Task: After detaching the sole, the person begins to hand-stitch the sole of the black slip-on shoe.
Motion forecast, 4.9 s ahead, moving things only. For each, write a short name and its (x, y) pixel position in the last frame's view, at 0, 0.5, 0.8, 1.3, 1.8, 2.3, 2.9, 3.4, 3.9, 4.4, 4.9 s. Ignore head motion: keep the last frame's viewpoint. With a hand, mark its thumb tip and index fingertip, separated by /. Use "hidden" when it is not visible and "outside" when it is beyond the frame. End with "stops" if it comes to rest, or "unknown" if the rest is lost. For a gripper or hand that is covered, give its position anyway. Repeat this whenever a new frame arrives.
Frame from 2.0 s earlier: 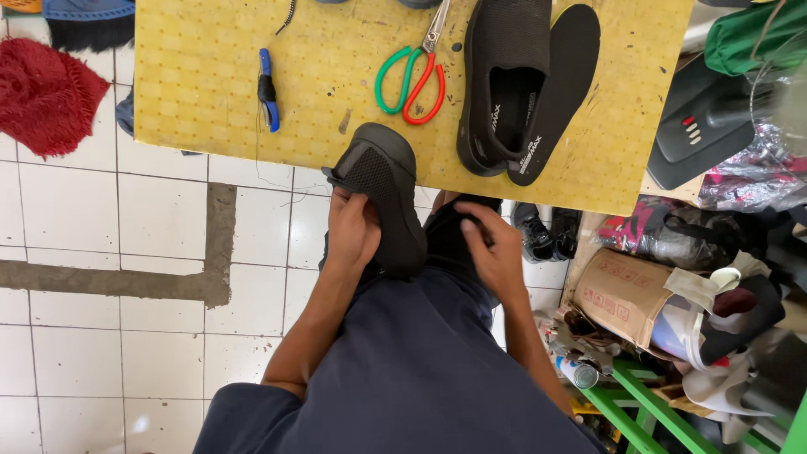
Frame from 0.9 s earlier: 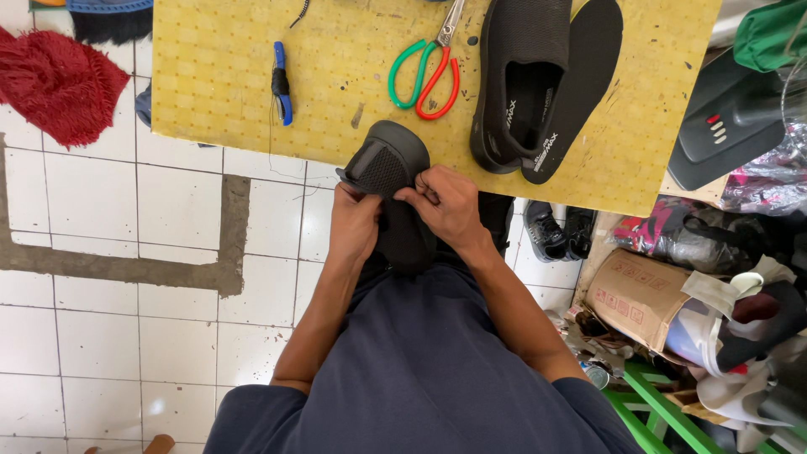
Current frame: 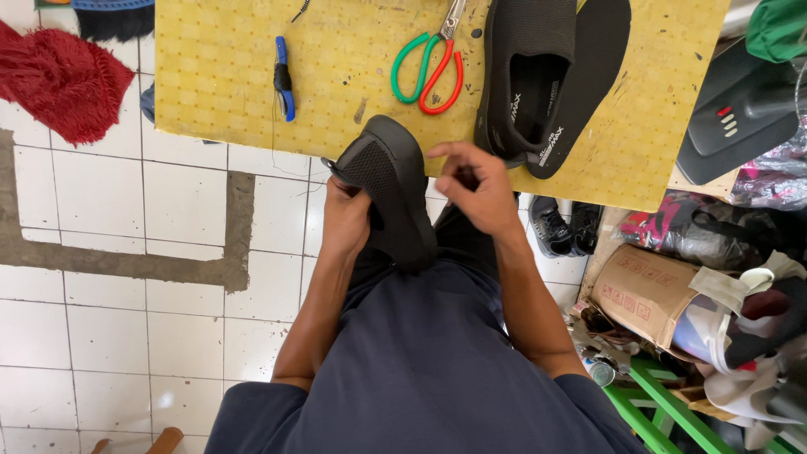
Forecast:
stitching awl: (463, 177) (428, 190) (424, 184) (412, 185) (415, 183) (414, 180) (408, 165) (412, 173) hidden hidden hidden
left hand: (388, 182)/(385, 171) (385, 183)/(379, 171) (367, 188)/(365, 183) (366, 181)/(366, 184) (369, 179)/(370, 183) (370, 179)/(373, 181) (383, 184)/(379, 178) (383, 189)/(382, 185) (386, 186)/(390, 187) (377, 198)/(388, 192) (341, 201)/(349, 202)
right hand: (431, 190)/(433, 164) (412, 183)/(405, 173) (412, 179)/(399, 168) (402, 180)/(390, 173) (405, 177)/(392, 175) (406, 175)/(392, 175) (404, 174)/(407, 183) (401, 175)/(404, 177) (396, 165)/(401, 171) (397, 169)/(409, 175) (426, 180)/(418, 179)

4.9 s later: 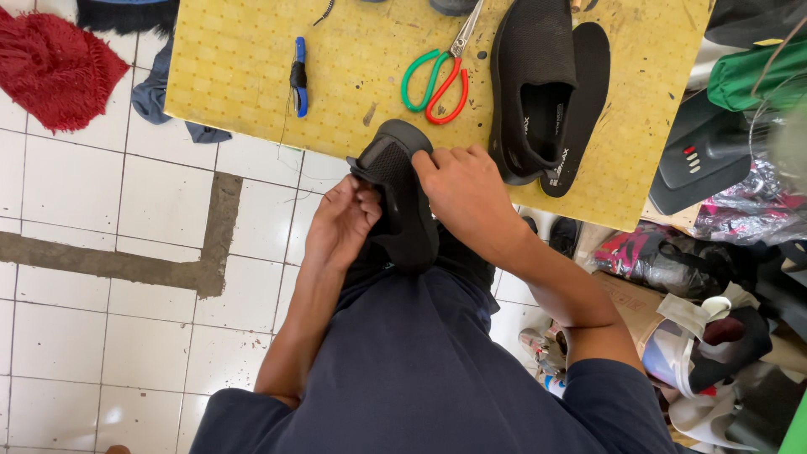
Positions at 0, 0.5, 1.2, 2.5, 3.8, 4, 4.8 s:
left hand: (351, 193)/(358, 195) (391, 182)/(396, 180) (391, 190)/(395, 186) (383, 189)/(392, 175) (369, 180)/(375, 166) (373, 193)/(373, 166) (386, 196)/(384, 180)
right hand: (435, 178)/(427, 178) (423, 173)/(425, 179) (425, 167)/(428, 178) (431, 174)/(428, 165) (488, 229)/(481, 211) (425, 216)/(429, 191) (400, 197)/(417, 187)

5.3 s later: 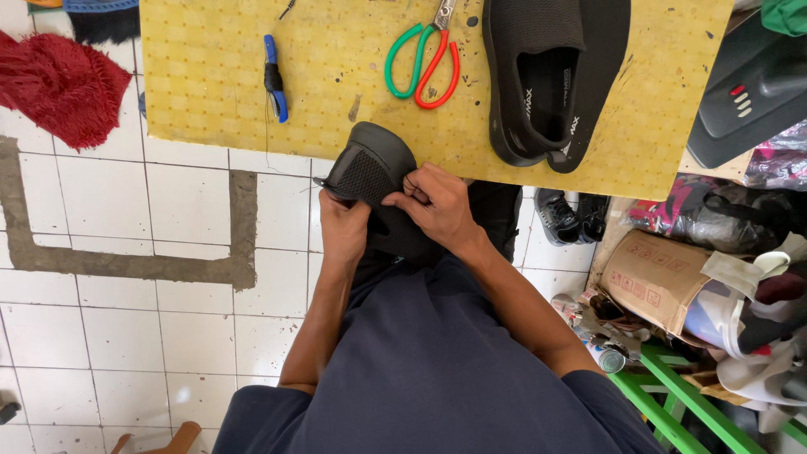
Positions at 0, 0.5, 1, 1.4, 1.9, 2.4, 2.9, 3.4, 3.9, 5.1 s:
left hand: (376, 198)/(374, 183) (370, 198)/(370, 190) (368, 210)/(363, 200) (379, 205)/(366, 200) (376, 204)/(361, 205) (376, 203)/(369, 195) (375, 196)/(373, 186) (381, 186)/(388, 191) (331, 214)/(346, 217) (372, 184)/(374, 183)
right hand: (386, 200)/(410, 204) (388, 204)/(404, 192) (430, 218)/(422, 197) (407, 194)/(393, 183) (408, 190)/(392, 182) (408, 189)/(393, 187) (397, 179)/(397, 185) (392, 175)/(394, 179) (409, 169)/(415, 180) (399, 184)/(403, 190)

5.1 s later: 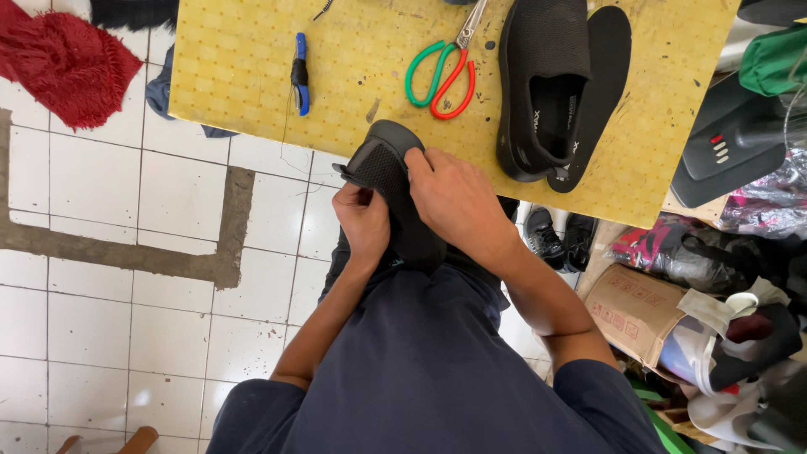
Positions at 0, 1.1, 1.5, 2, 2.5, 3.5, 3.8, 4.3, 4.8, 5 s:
left hand: (384, 183)/(387, 182) (385, 180)/(395, 192) (389, 178)/(397, 188) (375, 183)/(378, 185) (377, 178)/(389, 192) (386, 161)/(402, 159) (377, 150)/(396, 152) (362, 163)/(352, 174) (353, 159)/(357, 154) (353, 159)/(358, 159)
right hand: (418, 179)/(421, 185) (415, 176)/(418, 186) (422, 176)/(418, 188) (429, 178)/(420, 187) (446, 174)/(429, 173) (421, 171)/(420, 151) (417, 162)/(416, 159) (475, 265)/(503, 271) (513, 265)/(507, 242) (439, 200)/(454, 153)

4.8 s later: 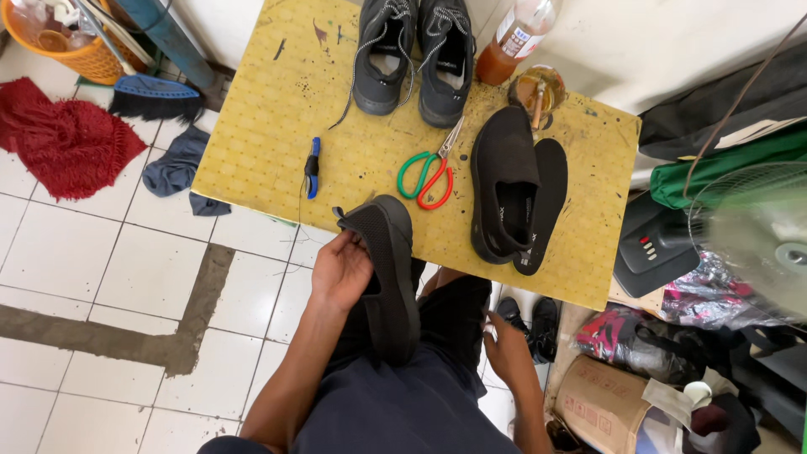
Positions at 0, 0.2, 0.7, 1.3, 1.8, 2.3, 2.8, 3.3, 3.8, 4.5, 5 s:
stitching awl: hidden hidden hidden hidden hidden hidden (425, 264) (419, 252) (419, 251) (414, 241) (415, 241)
left hand: (355, 234)/(359, 230) (355, 234)/(359, 234) (379, 244)/(379, 237) (380, 252)/(383, 251) (381, 251)/(383, 256) (384, 246)/(383, 250) (383, 243)/(383, 244) (378, 245)/(378, 246) (381, 243)/(379, 247) (385, 248)/(384, 248) (386, 251)/(389, 252)
right hand: (489, 340)/(484, 318) (431, 268)/(444, 232) (385, 272)/(393, 228) (383, 262)/(401, 264) (387, 258)/(408, 264) (456, 243)/(453, 226) (413, 259)/(401, 247) (410, 247)/(400, 240) (409, 245)/(400, 240) (403, 240)/(406, 243) (404, 242)/(410, 244)

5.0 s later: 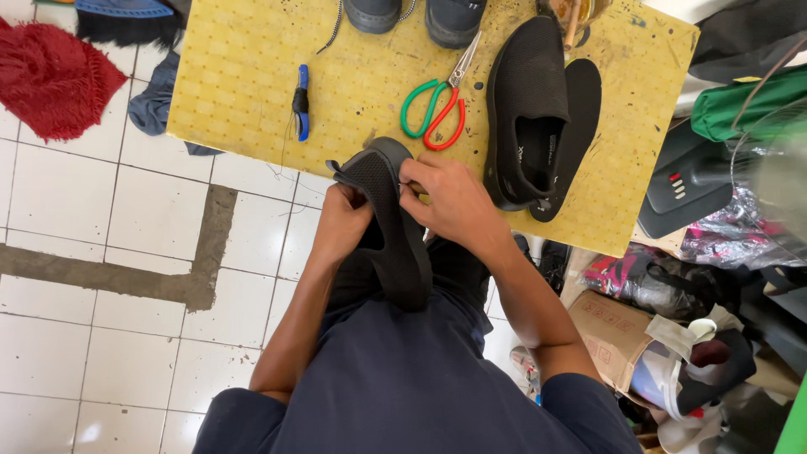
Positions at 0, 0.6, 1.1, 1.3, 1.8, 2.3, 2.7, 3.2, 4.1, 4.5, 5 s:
stitching awl: (417, 192) hidden hidden hidden (452, 185) (463, 226) (441, 206) (446, 215) (438, 226) hidden hidden
left hand: (385, 200)/(389, 200) (360, 195)/(369, 194) (393, 198)/(394, 195) (385, 203)/(385, 200) (390, 193)/(391, 195) (392, 187)/(395, 184) (388, 194)/(401, 191) (366, 198)/(375, 204) (362, 187)/(367, 192) (367, 194)/(376, 219) (380, 217)/(380, 217)
right hand: (404, 194)/(411, 196) (430, 210)/(423, 198) (426, 196)/(422, 201) (416, 193)/(415, 196) (449, 188)/(439, 189) (449, 213)/(443, 157) (424, 187)/(420, 177) (444, 231)/(447, 263) (418, 227)/(425, 201) (404, 221)/(419, 179) (393, 217)/(411, 207)

